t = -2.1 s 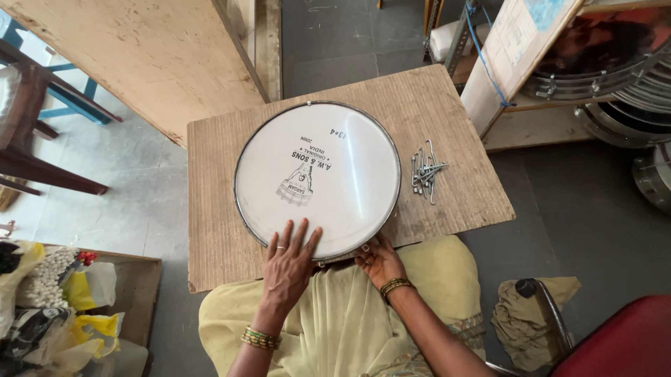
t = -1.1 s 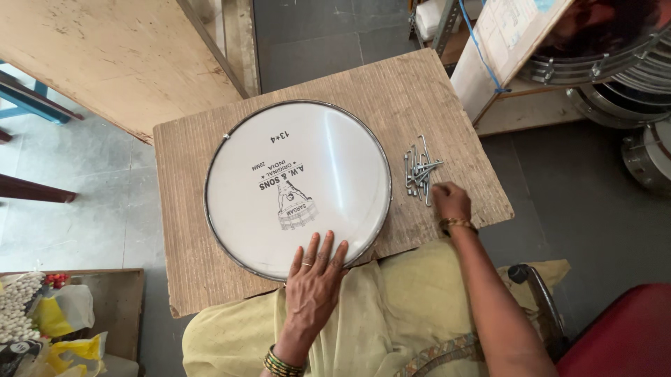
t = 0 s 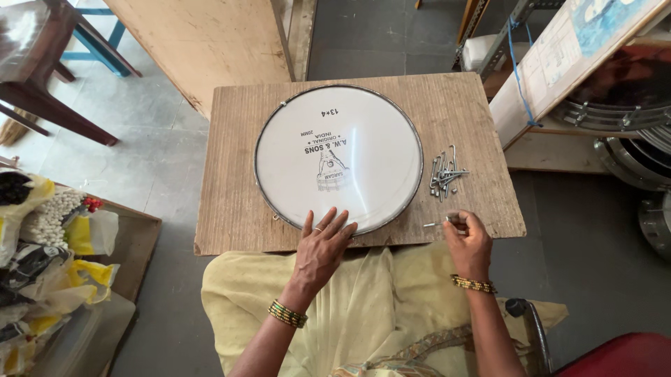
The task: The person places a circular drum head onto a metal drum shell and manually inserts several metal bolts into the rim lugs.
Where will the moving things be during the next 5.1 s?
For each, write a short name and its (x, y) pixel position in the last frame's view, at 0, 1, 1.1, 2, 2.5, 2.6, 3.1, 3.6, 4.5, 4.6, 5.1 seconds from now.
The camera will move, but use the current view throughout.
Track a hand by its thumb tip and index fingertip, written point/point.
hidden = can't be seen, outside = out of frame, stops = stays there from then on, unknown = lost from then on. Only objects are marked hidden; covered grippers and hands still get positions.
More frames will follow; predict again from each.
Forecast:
hooked metal bolt: (436, 223) (382, 227) (381, 227) hidden hidden hidden hidden hidden hidden hidden hidden
left hand: (349, 241)/(355, 224) (320, 242)/(333, 228) (319, 242)/(334, 228) (383, 235)/(388, 224) (375, 232)/(372, 226) stops
right hand: (447, 223)/(452, 214) (385, 230)/(388, 222) (384, 230)/(385, 223) (437, 329)/(427, 335) (472, 193)/(470, 189) (462, 202)/(461, 198) (447, 197)/(445, 198) (396, 228)/(397, 223) (376, 240)/(370, 236) stops

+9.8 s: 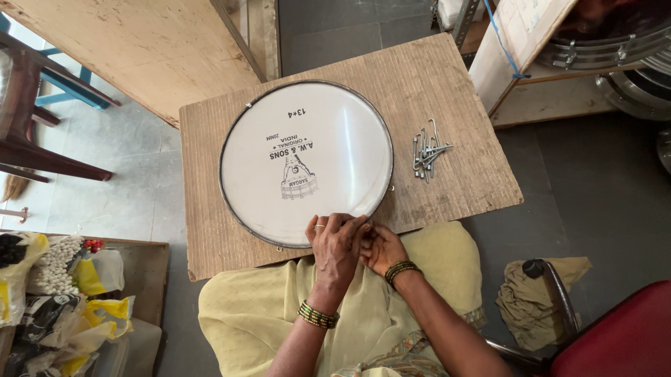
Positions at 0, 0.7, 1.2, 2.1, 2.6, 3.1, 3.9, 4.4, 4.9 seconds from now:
right hand: (377, 224)/(370, 235) (376, 226)/(372, 235) (373, 222)/(371, 232) (379, 221)/(375, 228) (379, 219)/(373, 220) (381, 215)/(375, 220) stops

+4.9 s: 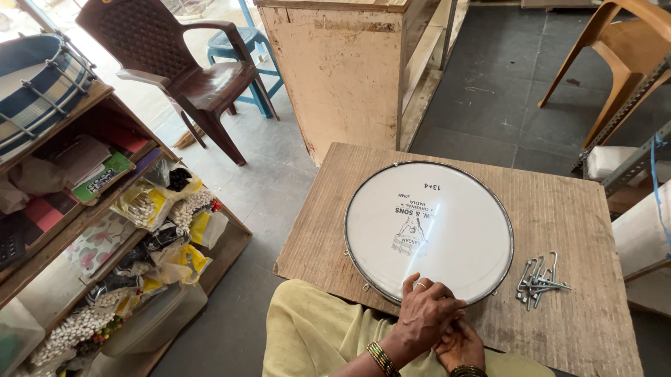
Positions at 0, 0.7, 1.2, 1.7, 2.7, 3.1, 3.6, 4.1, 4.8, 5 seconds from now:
left hand: (462, 314)/(461, 307) (461, 314)/(461, 307) (463, 317)/(463, 310) (462, 315)/(463, 308) (463, 315)/(463, 308) (460, 312)/(454, 303) (459, 314)/(447, 310) stops
right hand: (463, 319)/(457, 315) (461, 318)/(456, 311) (460, 312)/(454, 312) (462, 316)/(456, 310) (451, 319)/(452, 311) (447, 317)/(454, 312) (446, 318)/(452, 314) (447, 314)/(458, 312) stops

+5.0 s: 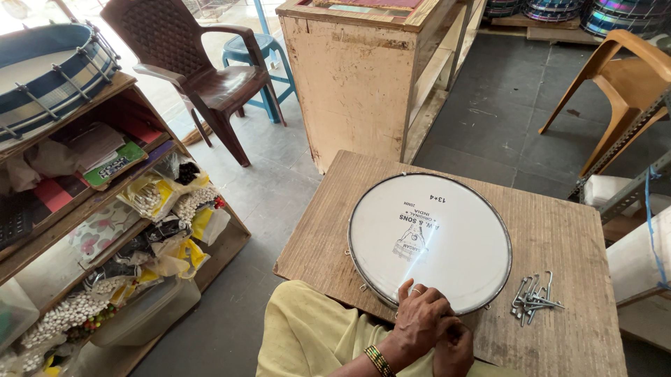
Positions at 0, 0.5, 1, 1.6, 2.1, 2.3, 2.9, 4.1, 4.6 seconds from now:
metal drum with white head: (429, 245) (429, 245) (429, 245) (429, 245) (429, 245) (429, 245) (430, 246) (430, 259) (417, 266)
left hand: (455, 321)/(445, 318) (455, 322)/(444, 319) (455, 323)/(444, 320) (454, 322)/(444, 319) (456, 322)/(445, 320) (454, 320)/(443, 316) (371, 254)/(338, 239) (357, 284)/(358, 280) (354, 298)/(374, 298)
right hand: (442, 323)/(450, 323) (442, 326)/(451, 322) (442, 324)/(449, 321) (443, 325)/(450, 323) (445, 326)/(449, 322) (440, 326)/(449, 321) (520, 308)/(517, 306) (507, 264)/(511, 259) (436, 244)/(449, 238)

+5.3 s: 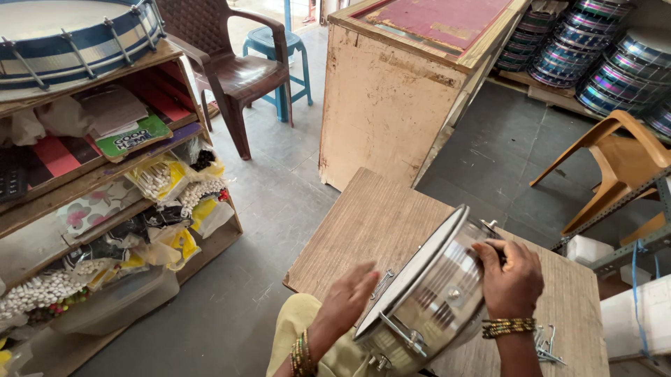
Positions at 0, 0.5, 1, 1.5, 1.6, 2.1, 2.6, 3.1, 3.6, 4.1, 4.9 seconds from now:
metal drum with white head: (430, 293) (443, 279) (433, 267) (447, 262) (452, 262) (466, 268) (473, 270) (475, 269) (479, 271) (470, 270) (469, 275)
pile of metal bolts: (546, 347) (546, 347) (546, 347) (546, 347) (546, 347) (546, 347) (546, 350) (519, 357) stops
hooked metal bolt: hidden hidden hidden hidden hidden hidden hidden (508, 356) (506, 359) (512, 353) (494, 278)
left hand: (375, 278)/(375, 269) (430, 285)/(416, 246) (434, 355)/(375, 284) (467, 322)/(414, 235) (465, 322)/(413, 236) (460, 322)/(416, 239) (462, 328)/(419, 245) (469, 324)/(426, 244) (472, 327)/(430, 245) (473, 325)/(428, 243) (457, 286)/(429, 242)
right hand: (475, 242)/(487, 245) (474, 222)/(478, 226) (452, 210)/(464, 216) (474, 221)/(479, 227) (479, 224)/(484, 227) (506, 376)/(511, 371) (532, 347)/(531, 354) (515, 368)/(517, 363) (486, 367)/(497, 370) (522, 358)/(526, 354) (506, 270)/(521, 263)

